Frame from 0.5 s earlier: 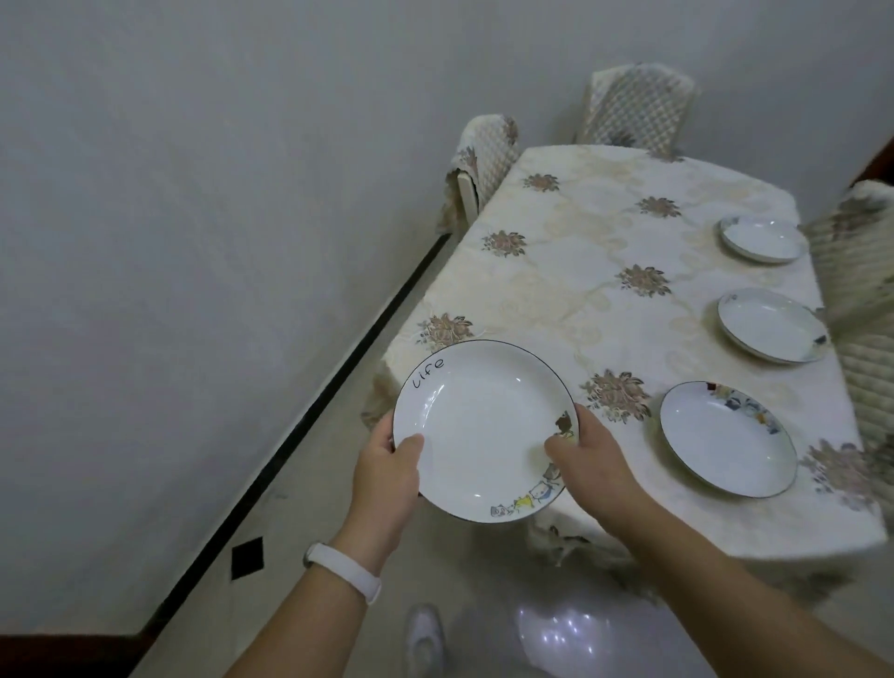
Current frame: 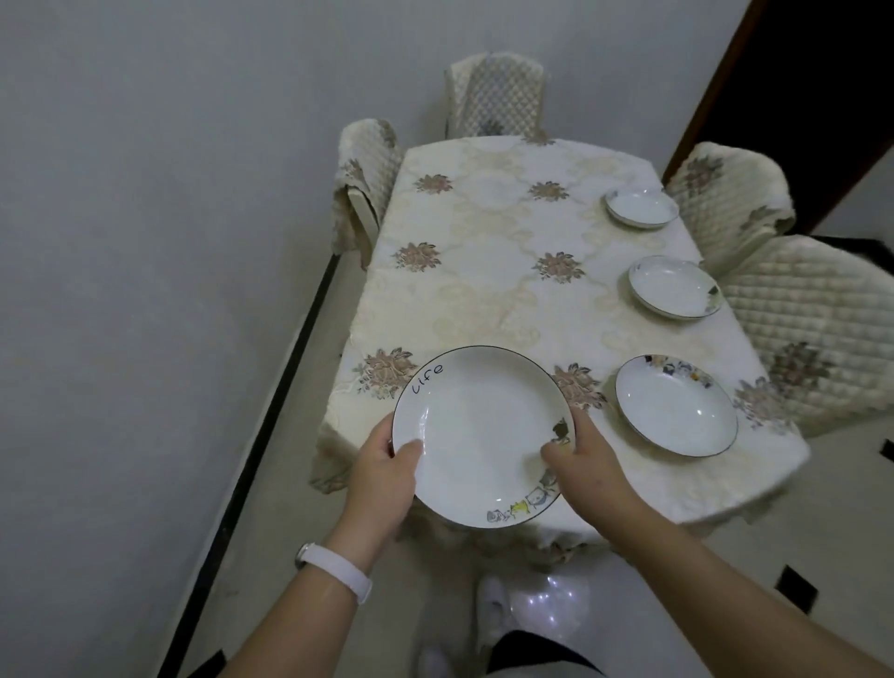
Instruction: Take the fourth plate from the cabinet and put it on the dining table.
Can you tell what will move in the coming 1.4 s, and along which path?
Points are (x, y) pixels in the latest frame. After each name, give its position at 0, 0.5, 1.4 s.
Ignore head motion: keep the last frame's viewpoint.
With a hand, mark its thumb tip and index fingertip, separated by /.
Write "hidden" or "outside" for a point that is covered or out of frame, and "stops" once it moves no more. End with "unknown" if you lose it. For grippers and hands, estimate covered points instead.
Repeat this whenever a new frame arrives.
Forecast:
white plate with lettering and cartoon rim: (483, 436) (475, 383) (456, 379)
left hand: (416, 445)/(429, 413) (424, 388)/(434, 364) (417, 385)/(417, 372)
right hand: (551, 448)/(539, 415) (523, 397)/(518, 368) (498, 385)/(501, 372)

